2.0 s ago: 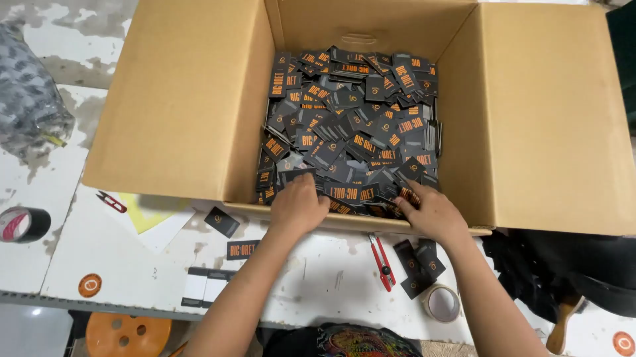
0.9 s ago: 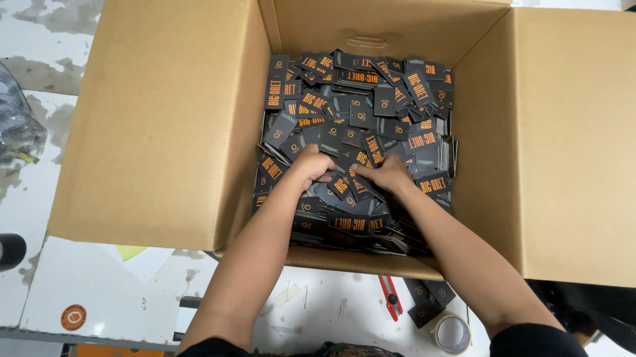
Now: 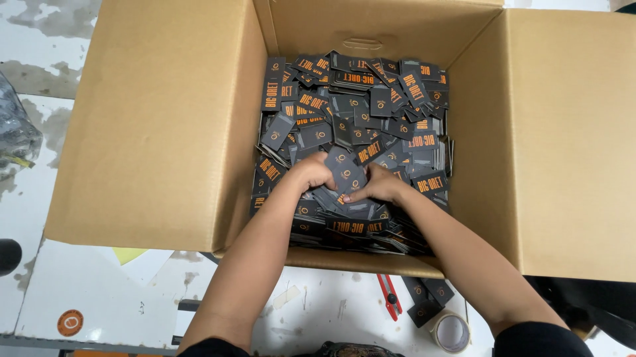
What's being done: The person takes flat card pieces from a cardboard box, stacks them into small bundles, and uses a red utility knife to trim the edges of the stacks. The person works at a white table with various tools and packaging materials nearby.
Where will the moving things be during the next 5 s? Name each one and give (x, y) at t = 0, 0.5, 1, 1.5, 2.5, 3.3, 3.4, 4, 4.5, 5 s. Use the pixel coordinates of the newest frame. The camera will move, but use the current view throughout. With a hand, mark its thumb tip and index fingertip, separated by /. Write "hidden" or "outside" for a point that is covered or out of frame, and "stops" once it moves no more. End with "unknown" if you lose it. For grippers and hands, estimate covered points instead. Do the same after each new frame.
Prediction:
loose bunch of black cards: hidden hidden hidden hidden (343, 201) (336, 195) (337, 197) (389, 158) (378, 171) (374, 169)
left hand: (341, 195)/(327, 159) (327, 189)/(322, 157) (347, 173)/(320, 139) (310, 149)/(269, 146) (321, 177)/(285, 160) (320, 167)/(287, 164) (320, 167)/(287, 164) (305, 117)/(282, 133) (379, 153)/(361, 157) (372, 153)/(353, 155)
right hand: (343, 205)/(362, 179) (333, 206)/(341, 185) (358, 180)/(367, 160) (383, 191)/(406, 168) (383, 250)/(381, 211) (368, 252)/(369, 218) (366, 253)/(367, 217) (387, 166)/(394, 149) (376, 152)/(388, 152) (375, 149)/(384, 149)

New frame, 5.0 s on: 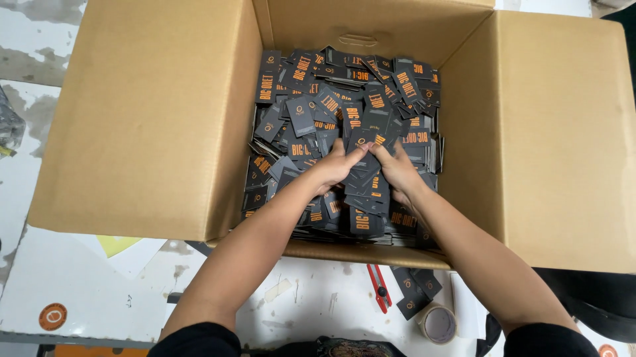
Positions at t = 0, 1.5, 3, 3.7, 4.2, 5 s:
red utility knife: (380, 288) (380, 288) (380, 288) (385, 292) (445, 318) (478, 350)
loose bunch of black cards: (368, 161) (317, 319) (325, 287) (331, 295) (331, 297) (424, 301)
left hand: (366, 144)/(347, 147) (309, 338)/(292, 317) (344, 333)/(320, 291) (326, 304)/(296, 273) (320, 298)/(289, 271) (434, 311)/(406, 277)
right hand: (369, 141)/(377, 142) (313, 331)/(308, 298) (352, 334)/(367, 313) (383, 307)/(393, 292) (439, 336)/(450, 324) (463, 339)/(497, 346)

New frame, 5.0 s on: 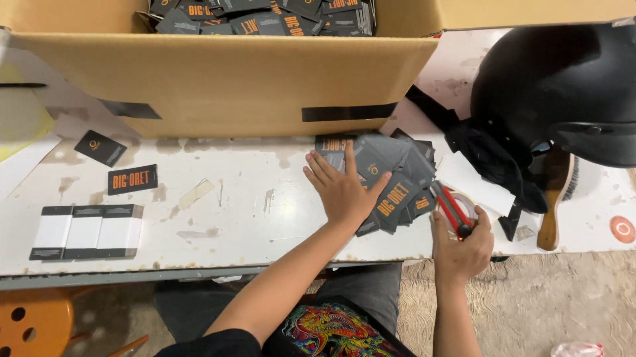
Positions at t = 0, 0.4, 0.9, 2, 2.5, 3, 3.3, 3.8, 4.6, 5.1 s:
red utility knife: (452, 210) (474, 213) (221, 215) (13, 222) stops
small stack of black cards: hidden hidden hidden (349, 201) (278, 234) (273, 232) (258, 228) (262, 224) (276, 221) (293, 243)
left hand: (389, 175)/(349, 142) (345, 166)/(316, 143) (219, 223)/(222, 206) (93, 231)/(70, 220) (276, 216)/(299, 210) (254, 218)/(289, 215) (226, 206)/(273, 203) (233, 200)/(278, 198) (252, 203)/(295, 209) (283, 212)/(313, 240)
right hand: (436, 212)/(478, 209) (467, 225)/(486, 217) (229, 260)/(226, 215) (349, 209)/(355, 195) (296, 229)/(289, 224) (268, 278)/(262, 266) (342, 221)/(368, 199) (339, 213)/(335, 208) (270, 252)/(276, 206) (301, 224)/(297, 202)

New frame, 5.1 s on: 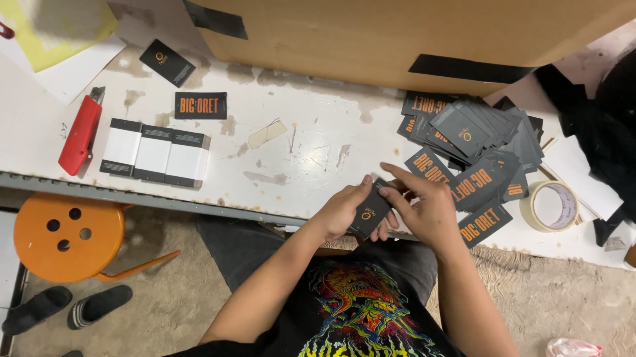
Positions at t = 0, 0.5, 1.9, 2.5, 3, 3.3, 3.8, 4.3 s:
small stack of black cards: (370, 211) (354, 192) (365, 185) (364, 190) (363, 190) (365, 193) (330, 215) (301, 228)
black card with orange logo: hidden hidden hidden hidden hidden hidden (371, 173) (296, 165)
left hand: (366, 176)/(391, 212) (365, 177)/(379, 164) (351, 164)/(365, 163) (345, 166)/(366, 160) (345, 168)/(369, 160) (353, 170)/(382, 167) (332, 214)/(342, 199) (297, 226)/(309, 209)
right hand: (382, 192)/(383, 168) (360, 211)/(372, 215) (477, 222)/(522, 218) (384, 204)/(373, 209) (367, 209)/(369, 207) (355, 218)/(370, 201) (377, 176)/(380, 158) (313, 163)/(314, 155)

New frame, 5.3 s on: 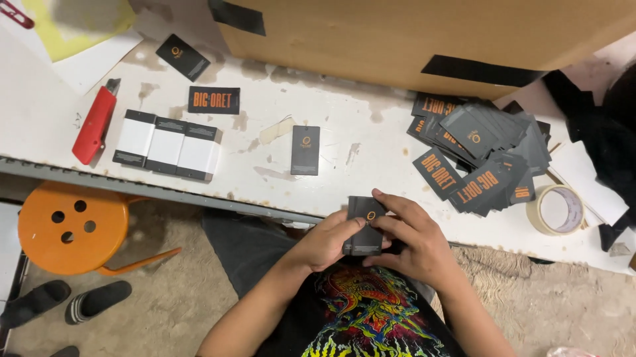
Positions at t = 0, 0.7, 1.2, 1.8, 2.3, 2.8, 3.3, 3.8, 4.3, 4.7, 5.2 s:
small stack of black cards: (365, 225) (368, 220) (359, 226) (357, 225) (346, 221) (324, 239) (326, 242) (341, 229) (346, 229) (347, 228) (352, 227)
black card with orange logo: (436, 173) (436, 173) (436, 173) (401, 206) (366, 219) (340, 193) (306, 150) stops
black card with orange logo: hidden hidden hidden hidden hidden hidden hidden hidden (474, 193) (469, 179) (385, 225)
left hand: (357, 216)/(380, 226) (354, 190)/(397, 203) (335, 193)/(373, 200) (356, 204)/(378, 190) (346, 191)/(377, 188) (308, 205)/(349, 210) (306, 211)/(352, 221) (322, 197)/(364, 216) (331, 197)/(367, 217) (333, 198)/(371, 213) (374, 227)/(380, 220)
right hand: (362, 253)/(372, 222) (360, 251)/(371, 218) (427, 186)/(444, 164) (402, 219)/(399, 221) (372, 269)/(393, 254) (337, 232)/(353, 192) (307, 198)/(314, 146) (447, 202)/(466, 177) (455, 202)/(491, 181) (444, 193)/(488, 163) (386, 269)/(403, 220)

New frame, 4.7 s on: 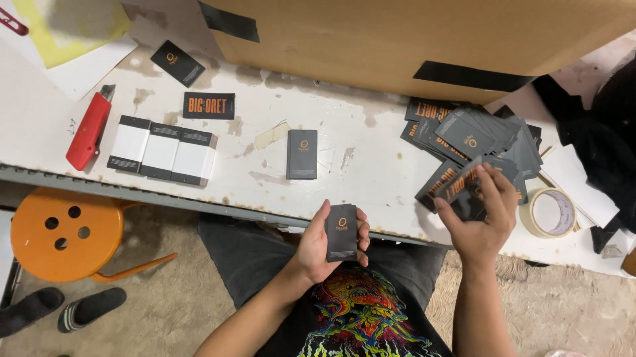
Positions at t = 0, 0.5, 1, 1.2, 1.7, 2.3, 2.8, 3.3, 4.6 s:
small stack of black cards: (342, 232) (346, 231) (320, 228) (315, 237) (324, 239) (356, 234) (356, 228) (348, 227) (304, 232)
black card with orange logo: (461, 182) (380, 229) (360, 204) (335, 162) (306, 153) (306, 153) (306, 153) (306, 153) hidden
black card with orange logo: hidden (440, 185) (440, 185) (440, 185) (440, 185) (443, 189) (442, 185) (373, 224) (300, 149)
left hand: (327, 202)/(365, 217) (367, 231)/(374, 224) (335, 220)/(340, 216) (318, 223)/(337, 223) (310, 221)/(349, 224) (361, 231)/(377, 216) (358, 222)/(372, 207) (365, 220)/(369, 218) (311, 217)/(328, 227)
right hand: (437, 197)/(479, 167) (380, 273)/(397, 224) (361, 235)/(367, 187) (338, 192)/(341, 149) (344, 187)/(352, 141) (429, 202)/(455, 167) (449, 202)/(450, 202) (374, 261)/(389, 224) (294, 173)/(327, 147)

